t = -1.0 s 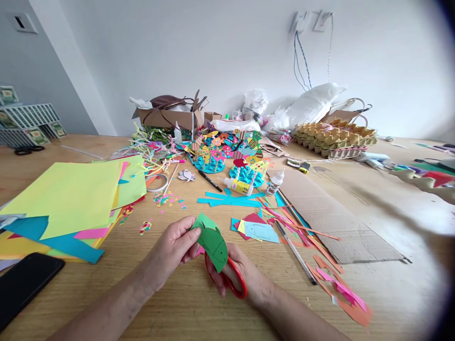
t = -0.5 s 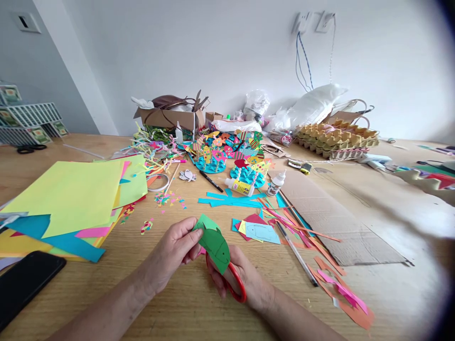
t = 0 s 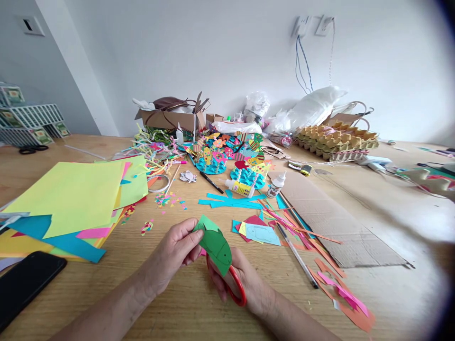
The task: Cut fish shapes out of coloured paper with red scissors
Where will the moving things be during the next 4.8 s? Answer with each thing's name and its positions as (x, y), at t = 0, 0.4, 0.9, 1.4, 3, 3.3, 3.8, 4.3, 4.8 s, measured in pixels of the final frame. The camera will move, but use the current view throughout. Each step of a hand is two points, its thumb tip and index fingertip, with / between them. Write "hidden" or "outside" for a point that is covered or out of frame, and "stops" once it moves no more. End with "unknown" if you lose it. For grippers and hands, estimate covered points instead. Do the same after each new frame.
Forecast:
red-handled scissors: (229, 271) (229, 271) (230, 271) (231, 271) hidden (228, 267) (224, 266) (218, 267) (221, 262)
green paper fish: (215, 244) (215, 244) (215, 244) (214, 247) (211, 261) (210, 262) (203, 268) (191, 275) (193, 265)
left hand: (205, 230)/(204, 243) (204, 231)/(204, 243) (205, 227)/(202, 244) (204, 228)/(199, 244) (206, 232)/(202, 250) (206, 233)/(202, 250) (203, 236)/(201, 253) (198, 243)/(189, 259) (203, 234)/(196, 245)

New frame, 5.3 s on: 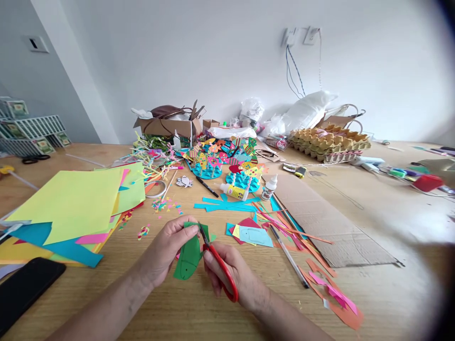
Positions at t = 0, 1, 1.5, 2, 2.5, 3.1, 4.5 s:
green paper fish: (189, 254) (183, 263) (176, 264) (176, 264) (176, 265) (173, 266) (184, 223)
left hand: (201, 226)/(198, 233) (202, 232)/(197, 243) (200, 234)/(189, 243) (200, 235)/(190, 245) (200, 235)/(191, 245) (198, 237)/(191, 247) (177, 233)/(188, 228)
right hand: (202, 249)/(208, 270) (201, 252)/(210, 274) (195, 258)/(211, 275) (200, 257)/(211, 276) (201, 257)/(211, 276) (198, 259)/(212, 276) (208, 238)/(212, 264)

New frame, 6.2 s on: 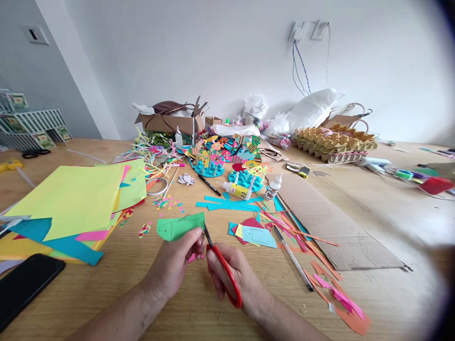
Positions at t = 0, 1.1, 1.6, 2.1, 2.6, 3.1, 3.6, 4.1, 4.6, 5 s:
green paper fish: (180, 226) (179, 229) (179, 226) (179, 225) (181, 226) (181, 225) (182, 229) (183, 234) (192, 251) (199, 256)
left hand: (202, 228)/(198, 245) (200, 231)/(197, 250) (198, 230)/(193, 249) (199, 231)/(191, 248) (200, 234)/(189, 253) (199, 234)/(190, 252) (179, 213)/(188, 214) (192, 231)/(189, 232) (204, 232)/(205, 239) (206, 229)/(201, 244)
right hand: (206, 250)/(210, 273) (199, 256)/(212, 276) (197, 256)/(214, 276) (197, 257)/(213, 276) (197, 257)/(213, 276) (196, 258)/(213, 277) (198, 258)/(214, 273) (197, 260)/(215, 276) (211, 249)/(213, 278) (212, 250)/(214, 279)

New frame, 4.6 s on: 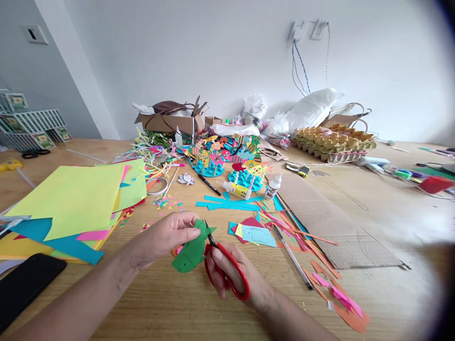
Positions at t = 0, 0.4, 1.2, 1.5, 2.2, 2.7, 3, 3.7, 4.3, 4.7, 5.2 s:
green paper fish: (192, 250) (199, 255) (199, 259) (197, 261) (196, 262) (192, 264) (191, 265) (195, 262) (195, 261) (192, 262) (188, 265)
left hand: (204, 232)/(205, 239) (206, 229)/(201, 243) (206, 232)/(198, 246) (205, 232)/(196, 247) stops
right hand: (211, 248)/(213, 277) (212, 249)/(214, 277) (209, 251)/(215, 278) (209, 253)/(214, 278) (207, 253)/(215, 277) (208, 255)/(213, 279) (205, 257)/(214, 278) (207, 255)/(213, 278) (206, 255)/(212, 278) (205, 257)/(213, 281) (206, 253)/(212, 278)

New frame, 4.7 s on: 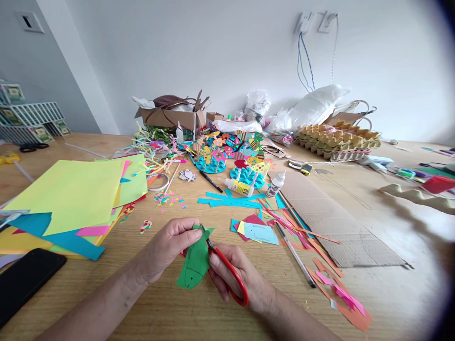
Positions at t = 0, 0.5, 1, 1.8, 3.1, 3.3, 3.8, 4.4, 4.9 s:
red-handled scissors: (222, 258) (221, 257) (241, 235) (223, 227) (327, 254) (321, 243) (223, 233) (229, 215) (228, 221)
green paper fish: (196, 260) (191, 262) (182, 242) (185, 238) (200, 271) (204, 263) (207, 260) (193, 223) (191, 224)
green paper offcuts: hidden hidden (221, 220) (221, 235) (334, 292) stops
left hand: (205, 231)/(196, 246) (203, 232)/(198, 247) (190, 219)/(187, 222) (197, 228)/(194, 227) (207, 277)/(216, 266) (213, 272)/(220, 245) (208, 264)/(212, 217) (211, 234)/(205, 248) (210, 235)/(202, 246)
right hand: (209, 255)/(216, 279) (210, 251)/(215, 276) (223, 229)/(238, 250) (229, 234)/(223, 223) (328, 268)/(328, 265) (303, 255)/(310, 255) (221, 249)/(224, 241) (211, 227)/(222, 224) (209, 231)/(220, 228)

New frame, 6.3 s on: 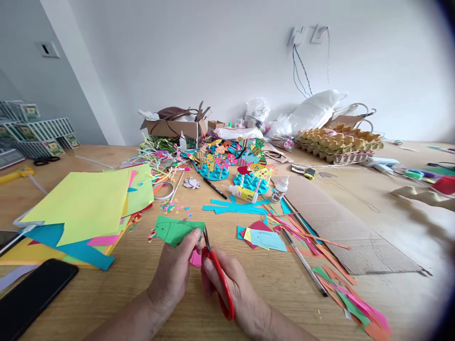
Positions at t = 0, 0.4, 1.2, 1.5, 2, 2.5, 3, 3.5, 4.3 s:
red-handled scissors: (215, 262) (239, 233) (234, 244) (234, 238) (226, 256) (225, 256) (224, 254) (223, 257) (223, 258)
green paper fish: (178, 230) (191, 239) (210, 269) (210, 259) (198, 248) stops
left hand: (202, 230)/(198, 245) (212, 241)/(210, 253) (217, 266)/(215, 270) (221, 254)/(212, 266) (210, 233)/(205, 244) (210, 234)/(204, 245) (209, 232)/(199, 246) stops
right hand: (202, 257)/(208, 280) (217, 242)/(226, 236) (224, 259)/(227, 253) (215, 249)/(226, 247) (210, 251)/(221, 269) (212, 252)/(220, 272) (212, 250)/(218, 270) (211, 256)/(219, 275) (209, 255)/(220, 275)

